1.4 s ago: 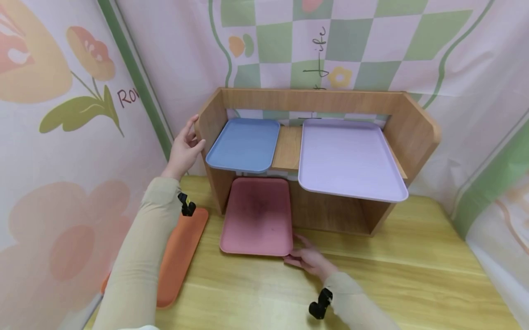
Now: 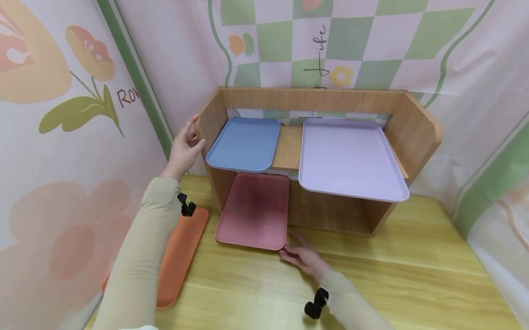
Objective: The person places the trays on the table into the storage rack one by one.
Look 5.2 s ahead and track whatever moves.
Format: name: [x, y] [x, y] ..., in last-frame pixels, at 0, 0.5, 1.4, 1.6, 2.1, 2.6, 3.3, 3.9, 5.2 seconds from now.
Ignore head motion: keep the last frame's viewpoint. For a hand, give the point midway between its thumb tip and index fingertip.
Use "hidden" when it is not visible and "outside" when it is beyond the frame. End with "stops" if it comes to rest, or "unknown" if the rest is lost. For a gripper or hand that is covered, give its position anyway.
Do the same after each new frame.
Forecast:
left hand: [213, 127] [214, 127] [213, 128] [213, 128] [213, 128] [198, 150] [165, 227] [160, 249] [171, 247]
right hand: [301, 240] [336, 245] [448, 175] [449, 153] [434, 142] stops

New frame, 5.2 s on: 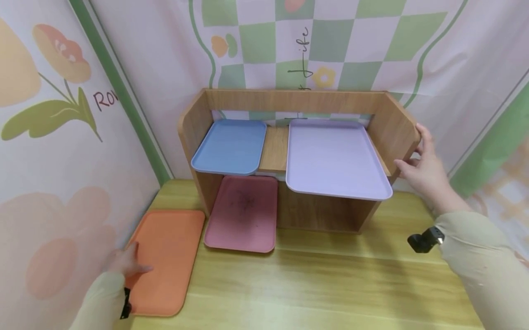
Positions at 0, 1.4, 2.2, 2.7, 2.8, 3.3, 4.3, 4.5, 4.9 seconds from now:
orange tray: [160, 259] [169, 259] [172, 256] [165, 262] [164, 262] [164, 261] [279, 258] [295, 257] [314, 250]
left hand: [156, 254] [147, 247] [146, 238] [141, 237] [138, 238] [134, 236] [251, 231] [268, 230] [288, 226]

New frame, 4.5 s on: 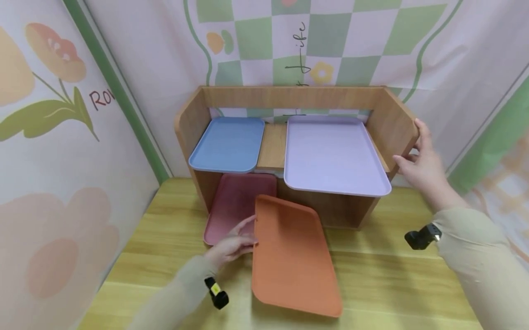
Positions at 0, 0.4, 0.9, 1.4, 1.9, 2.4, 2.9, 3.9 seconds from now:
orange tray: [293, 255] [312, 247] [326, 244] [328, 239] [326, 238] [325, 235] [326, 235] [325, 230]
left hand: [267, 228] [287, 223] [303, 223] stops

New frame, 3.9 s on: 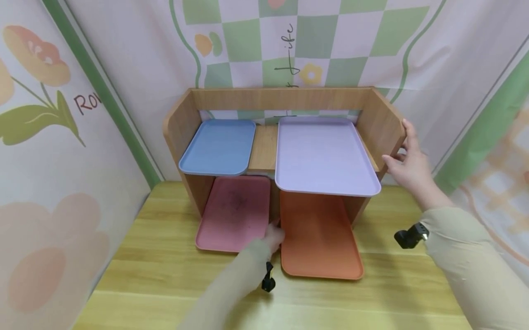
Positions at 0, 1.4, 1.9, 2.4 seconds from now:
orange tray: [318, 230] [317, 222] [315, 216] hidden
left hand: [293, 224] [290, 236] [291, 228] unknown

